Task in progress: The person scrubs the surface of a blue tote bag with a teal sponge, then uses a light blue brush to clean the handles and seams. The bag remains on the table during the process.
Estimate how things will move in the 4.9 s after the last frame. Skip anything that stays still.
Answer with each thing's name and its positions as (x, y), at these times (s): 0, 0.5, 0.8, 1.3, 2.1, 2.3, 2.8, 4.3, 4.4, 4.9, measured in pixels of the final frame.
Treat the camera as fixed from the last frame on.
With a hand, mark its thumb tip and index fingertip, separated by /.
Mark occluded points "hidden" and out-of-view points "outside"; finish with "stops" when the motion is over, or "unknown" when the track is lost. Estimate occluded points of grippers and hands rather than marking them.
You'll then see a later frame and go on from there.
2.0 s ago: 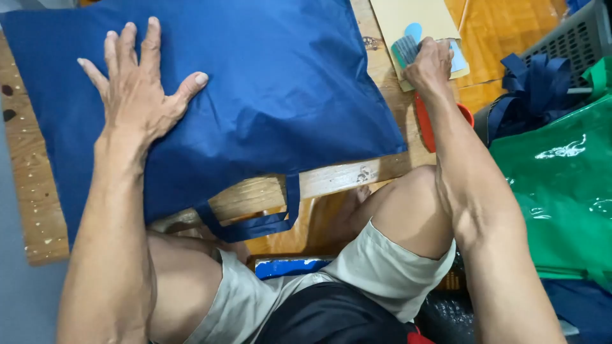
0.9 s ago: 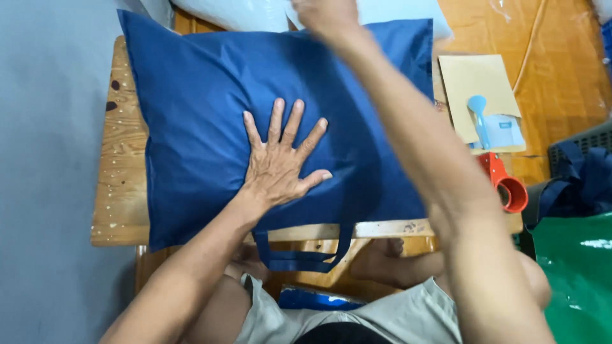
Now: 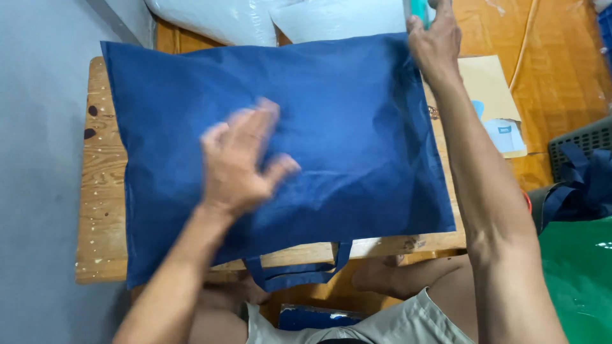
teal scrub brush: (419, 11) (391, 58) (346, 12) (340, 49) (255, 70) (335, 53) (419, 40) (254, 62) (304, 52) (308, 13)
left hand: (289, 162)/(264, 106) (185, 126)/(124, 121) (303, 127)/(267, 60) (316, 147)/(292, 86) (308, 149)/(249, 85) (316, 149)/(246, 88) (318, 143)/(250, 82) (292, 144)/(239, 83) (294, 144)/(236, 84) (297, 149)/(234, 87)
right hand: (414, 20)/(427, 4) (390, 68)/(396, 52) (350, 25)/(346, 18) (354, 54)/(343, 45) (263, 87)/(264, 73) (338, 72)/(336, 58) (408, 56)/(416, 42) (262, 86)/(258, 68) (313, 78)/(303, 64) (329, 40)/(322, 29)

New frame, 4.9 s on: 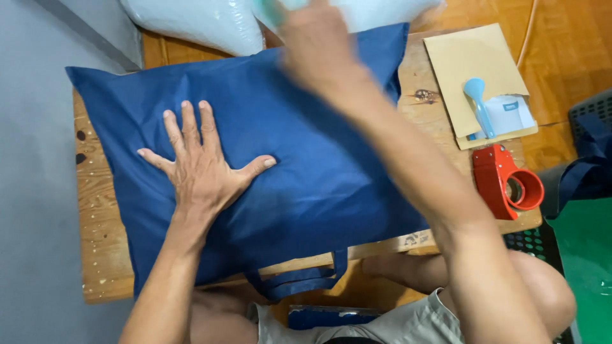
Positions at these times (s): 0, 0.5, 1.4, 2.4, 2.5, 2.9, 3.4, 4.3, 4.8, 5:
stuffed blue tote bag: (258, 158) (260, 162) (261, 158) (256, 165) (256, 164) (253, 164) (265, 176) (266, 174) (264, 166) (264, 166)
teal scrub brush: (271, 11) (373, 48) (380, 72) (360, 89) (382, 95) (386, 108) (306, 109) (403, 100) (303, 141) (366, 119)
left hand: (271, 159)/(200, 102) (270, 160)/(201, 104) (266, 148)/(208, 97) (226, 136)/(193, 105) (224, 134)/(193, 104) (163, 163)/(112, 167) (244, 183)/(167, 127) (261, 192)/(215, 125) (260, 201)/(210, 123) (263, 200)/(214, 123)
right hand: (297, 37)/(289, 26) (378, 56)/(378, 54) (376, 89)/(383, 61) (349, 110)/(355, 78) (376, 107)/(385, 83) (386, 121)/(390, 100) (306, 141)/(322, 102) (399, 113)/(412, 88) (302, 162)/(304, 137) (363, 137)/(375, 109)

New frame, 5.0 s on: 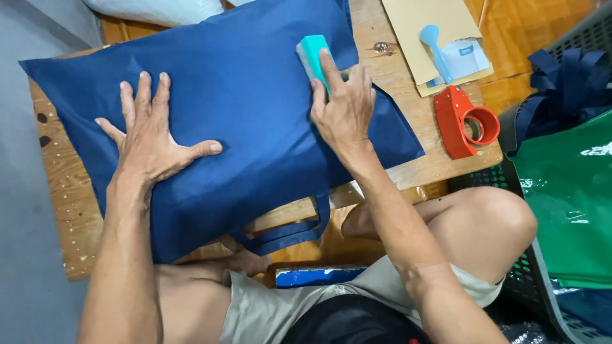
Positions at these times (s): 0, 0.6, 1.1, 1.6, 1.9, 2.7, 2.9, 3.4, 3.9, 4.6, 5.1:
stuffed blue tote bag: (220, 117) (221, 125) (213, 122) (217, 126) (221, 128) (221, 125) (222, 127) stops
teal scrub brush: (316, 62) (383, 56) (244, 107) (353, 86) (330, 75) (354, 89) (361, 92) (232, 167) (361, 97) (247, 180) (355, 136)
left hand: (220, 147)/(163, 77) (221, 152)/(159, 73) (230, 181)/(187, 87) (233, 180)/(191, 85) (230, 185)/(187, 85) (233, 184)/(191, 85) (232, 183)/(190, 87) (226, 189)/(198, 98) (233, 194)/(201, 96) (238, 201)/(206, 96) (236, 202)/(208, 97)
right hand: (316, 83)/(322, 51) (377, 74)/(394, 41) (249, 130)/(241, 101) (356, 97)/(359, 77) (324, 103)/(346, 64) (355, 102)/(362, 78) (366, 105)/(373, 84) (247, 183)/(227, 163) (360, 112)/(369, 86) (260, 192)/(250, 167) (341, 152)/(365, 127)

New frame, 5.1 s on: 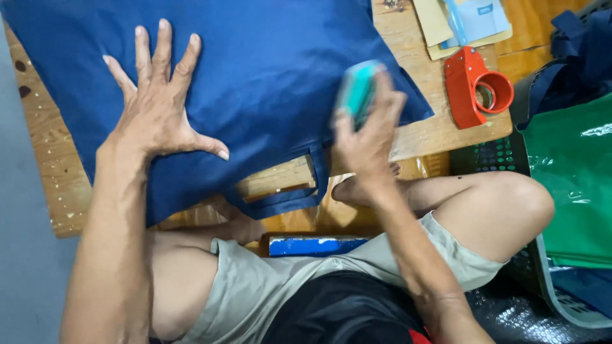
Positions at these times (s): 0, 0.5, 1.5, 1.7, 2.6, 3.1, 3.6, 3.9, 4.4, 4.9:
stuffed blue tote bag: (215, 78) (208, 87) (236, 71) (236, 77) (233, 77) (230, 75) (209, 82) (213, 88) (216, 84) (224, 80)
teal scrub brush: (358, 93) (391, 99) (357, 66) (380, 89) (431, 84) (423, 101) (273, 111) (297, 159) (273, 171) (345, 115)
left hand: (227, 160)/(196, 39) (224, 158)/(195, 39) (263, 105)/(226, 13) (261, 112)/(229, 20) (257, 119)/(228, 20) (257, 121)/(229, 23) (222, 63)/(218, 20) (224, 65)/(218, 21) (228, 64)/(221, 18) (273, 84)/(274, 35)
right hand: (342, 112)/(370, 83) (372, 113)/(407, 80) (353, 87)/(381, 38) (380, 99)/(393, 68) (423, 99)/(427, 72) (415, 117)/(424, 89) (294, 117)/(289, 91) (334, 177)/(287, 140) (300, 175)/(276, 156) (334, 130)/(356, 89)

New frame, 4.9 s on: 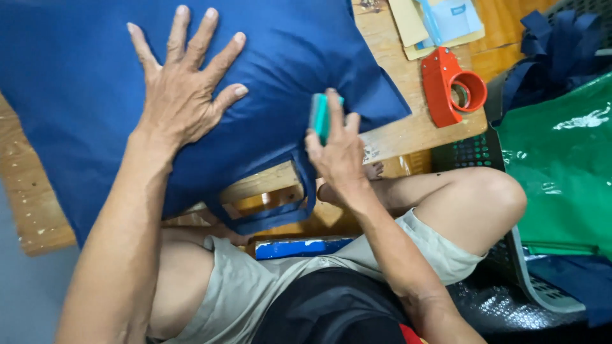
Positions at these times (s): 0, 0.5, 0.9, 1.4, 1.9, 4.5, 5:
stuffed blue tote bag: (196, 86) (203, 85) (199, 92) (201, 99) (191, 100) hidden hidden
teal scrub brush: (323, 118) (340, 79) (403, 109) (199, 145) (164, 160) (146, 223) (174, 214)
left hand: (247, 89)/(246, 39) (251, 92)/(249, 42) (247, 93)/(244, 43) (186, 79)/(162, 31) (152, 95)/(109, 32) unknown
right hand: (313, 133)/(333, 92) (332, 90)/(365, 48) (385, 123)/(408, 91) (223, 146)/(202, 132) (193, 163)/(163, 153) (171, 223)/(144, 215) (199, 214)/(171, 208)

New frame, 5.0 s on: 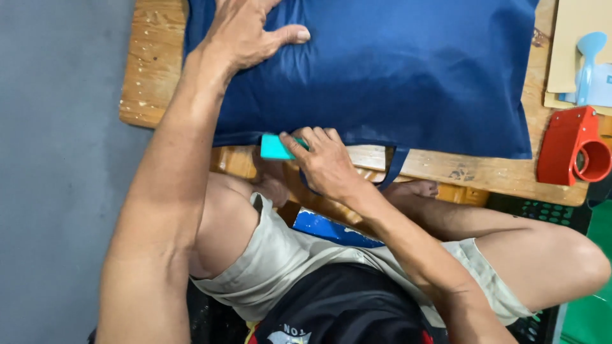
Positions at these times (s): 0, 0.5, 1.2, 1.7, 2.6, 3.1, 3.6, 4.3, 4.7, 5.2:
stuffed blue tote bag: hidden hidden (386, 32) (386, 32) (368, 31) (357, 39) (347, 34) (338, 38) (327, 35) (331, 34)
teal scrub brush: (280, 146) (310, 186) (376, 135) (453, 80) (183, 37) (276, 10) (355, 19) (210, 29) (206, 24) (202, 37)
right hand: (301, 157)/(282, 139) (334, 183)/(310, 165) (373, 157)/(395, 111) (525, 32)/(509, 29) (468, 32)/outside (479, 32)/outside (480, 41)/(515, 13) (473, 45)/(510, 18) (465, 37)/(505, 14) (464, 37)/(504, 11)

